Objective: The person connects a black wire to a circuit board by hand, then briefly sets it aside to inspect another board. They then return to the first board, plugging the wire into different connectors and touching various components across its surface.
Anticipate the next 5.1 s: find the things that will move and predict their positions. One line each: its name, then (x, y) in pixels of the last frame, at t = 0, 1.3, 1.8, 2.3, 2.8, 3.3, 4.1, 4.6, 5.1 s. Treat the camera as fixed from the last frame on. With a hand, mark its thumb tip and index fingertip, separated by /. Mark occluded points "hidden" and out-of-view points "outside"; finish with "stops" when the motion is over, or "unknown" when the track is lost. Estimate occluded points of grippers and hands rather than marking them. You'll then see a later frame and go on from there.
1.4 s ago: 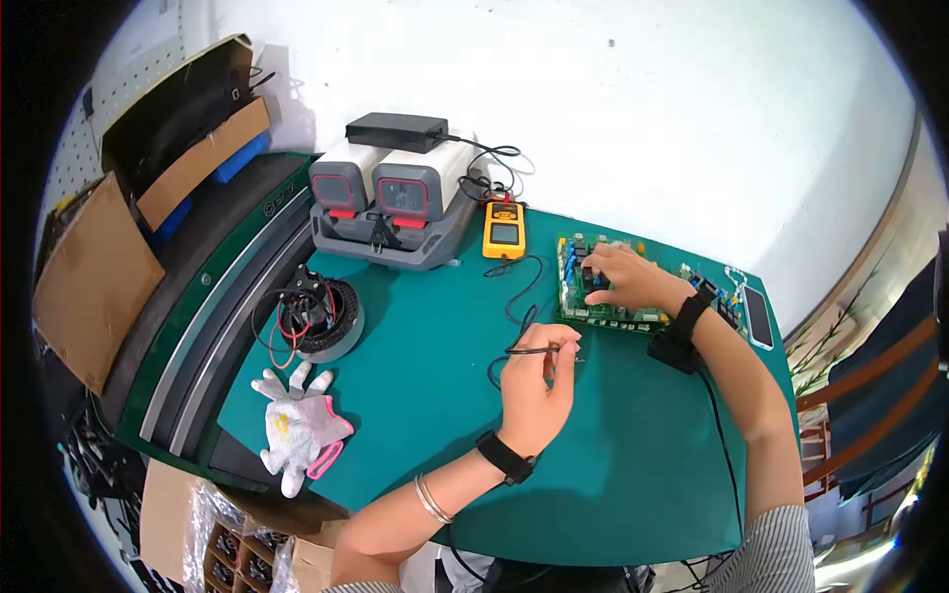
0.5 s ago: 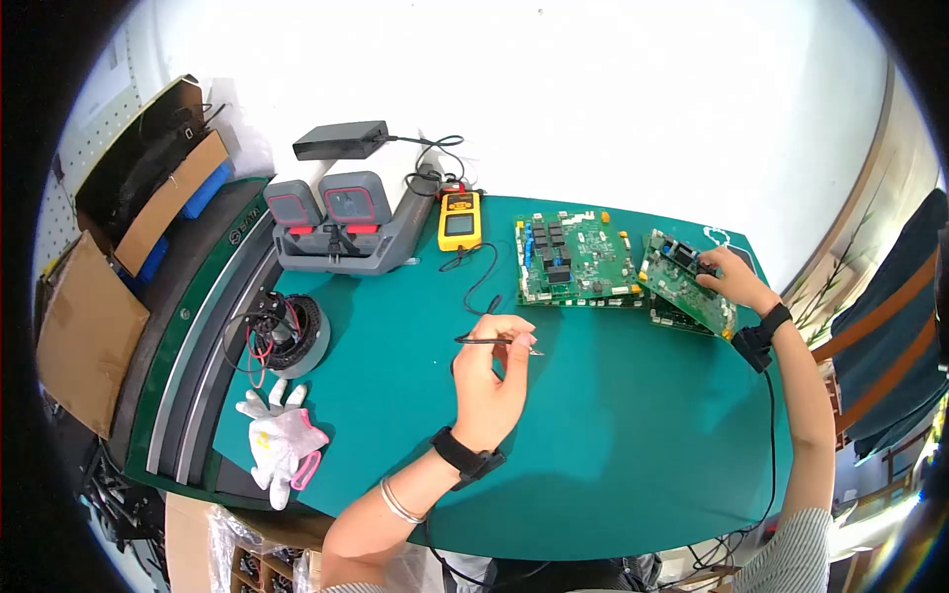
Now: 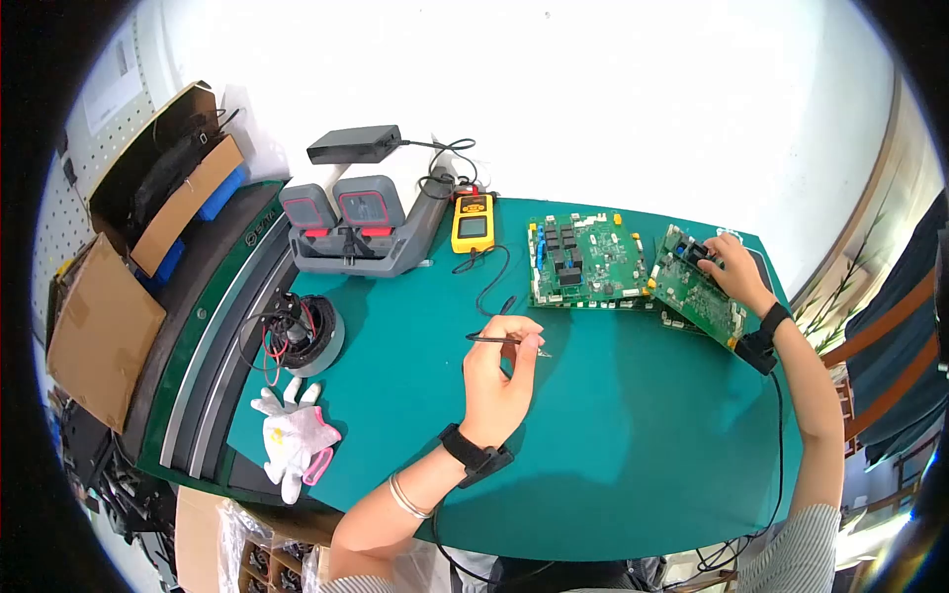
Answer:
black wire with metal clip: (494, 314) (522, 337) (517, 334) (522, 337) stops
green circuit board: (697, 288) (647, 403) (638, 399) (628, 408) (628, 404) (637, 383) (638, 381) (639, 381) (635, 389)
left hand: (532, 334)/(535, 328) (583, 388)/(596, 375) (559, 392)/(573, 375) (569, 402)/(576, 389) (577, 410)/(573, 401) (565, 399)/(569, 388) (559, 396)/(563, 385) (548, 393)/(559, 378) (547, 423)/(568, 406)
right hand: (701, 266)/(706, 247) (645, 402)/(640, 362) (663, 396)/(654, 359) (668, 407)/(657, 362) (674, 403)/(666, 358) (684, 389)/(680, 345) (685, 384)/(680, 342) (688, 383)/(681, 343) (679, 384)/(668, 344)

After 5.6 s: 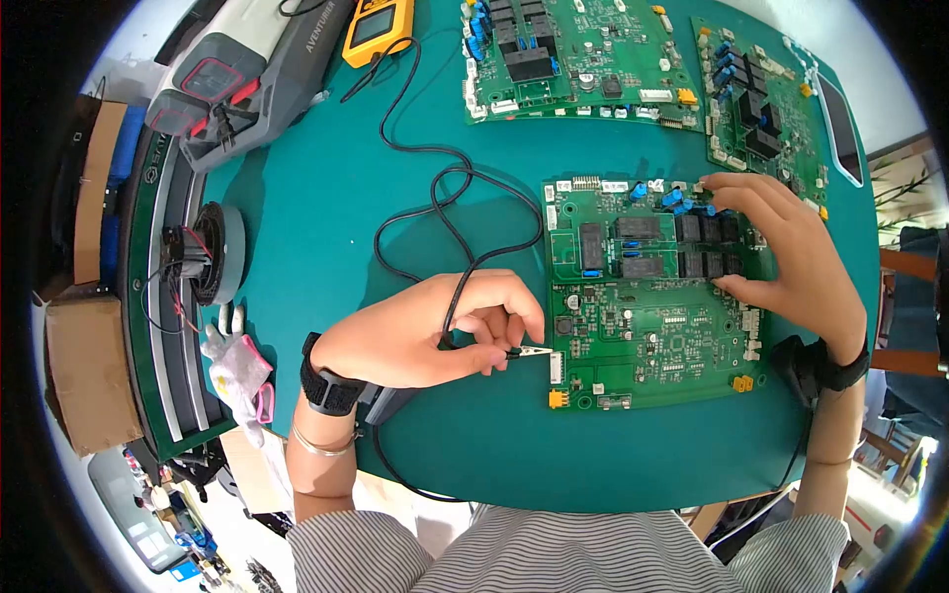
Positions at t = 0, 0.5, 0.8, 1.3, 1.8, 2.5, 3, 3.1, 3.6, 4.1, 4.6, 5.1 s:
black wire with metal clip: (437, 206) (436, 207) (438, 208) (456, 230) (449, 206) (453, 208) (459, 205) (465, 222) (460, 235) (460, 244) (465, 226) (465, 224)
left hand: (496, 365)/(531, 338) (534, 352)/(546, 335) (535, 361)/(544, 335) (496, 277)/(452, 215) (512, 326)/(513, 311) (473, 369)/(488, 361) (511, 382)/(513, 381) (518, 384)/(520, 386) (528, 395)/(528, 399) (533, 385)/(527, 385) (528, 366)/(521, 365) (526, 365)/(524, 362)

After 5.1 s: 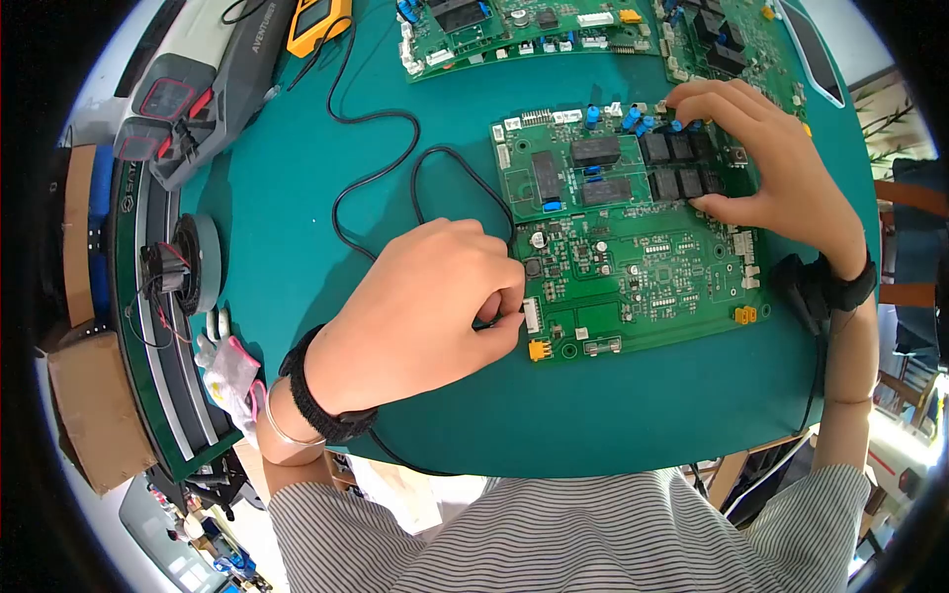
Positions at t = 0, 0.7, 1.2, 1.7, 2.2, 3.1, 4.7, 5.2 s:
left hand: (500, 318)/(495, 315) (484, 325)/(483, 314) (491, 326)/(489, 316) (488, 323)/(483, 318) (496, 321)/(492, 312) (481, 314)/(507, 297) (488, 314)/(515, 294) (489, 316)/(516, 291)

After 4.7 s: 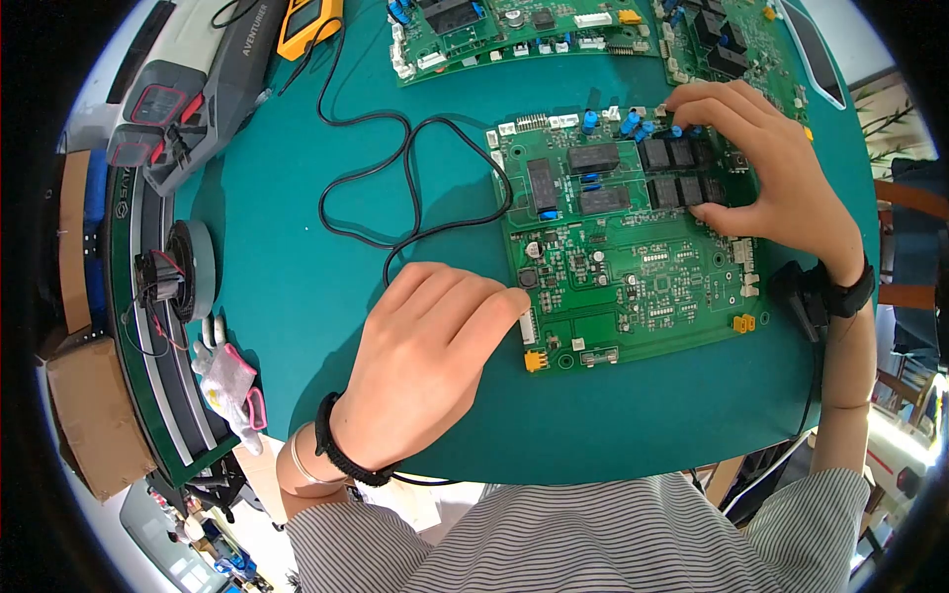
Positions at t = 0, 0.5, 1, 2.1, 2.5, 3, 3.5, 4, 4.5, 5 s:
left hand: (484, 324)/(511, 306) (484, 326)/(511, 303) (493, 333)/(516, 314) (492, 348)/(511, 342) (480, 336)/(498, 329) (486, 343)/(500, 338) (487, 332)/(493, 328) (487, 328)/(481, 331) (495, 337)/(498, 331) (484, 338)/(490, 325)

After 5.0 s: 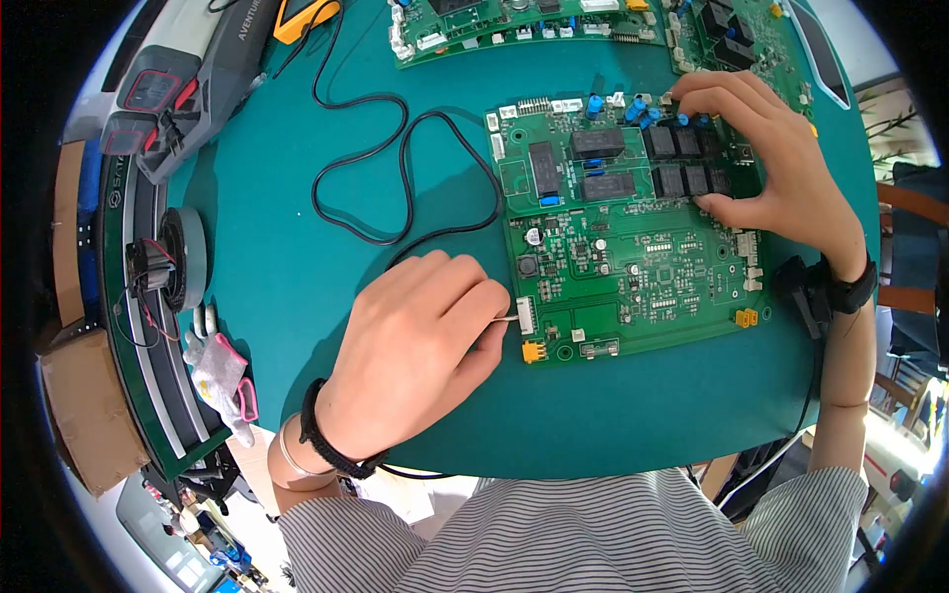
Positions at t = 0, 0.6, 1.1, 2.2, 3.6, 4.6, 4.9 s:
black wire with metal clip: (403, 166) (403, 183) stops
left hand: (480, 328)/(487, 314) (493, 356)/(492, 354) (489, 352)/(491, 352) (493, 352)/(492, 351) (503, 366)/(497, 367) (500, 366)/(492, 361) (500, 365)/(496, 356)

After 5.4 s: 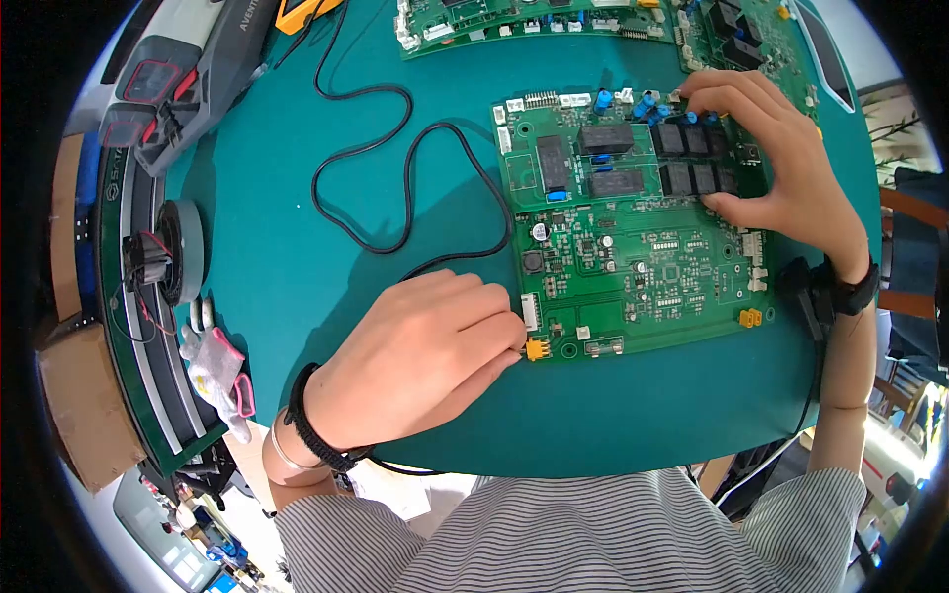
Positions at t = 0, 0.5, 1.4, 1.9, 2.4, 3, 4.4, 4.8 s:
black wire with metal clip: (408, 178) (408, 177) (408, 177) (406, 177) (391, 145) (439, 196) (497, 177) (491, 171)
left hand: (504, 361)/(510, 342) (501, 357)/(505, 342) (501, 352)/(505, 341) (497, 337)/(509, 328) (450, 271)/(453, 255) (621, 335)/(670, 332) (595, 307)/(629, 251) (587, 297)/(621, 242)
right hand: (720, 184)/(704, 112) (721, 189)/(707, 112) (720, 192)/(709, 111) (716, 185)/(702, 114) (711, 196)/(692, 109) (599, 247)/(583, 275) (601, 366)/(612, 356) (599, 356)/(607, 344)

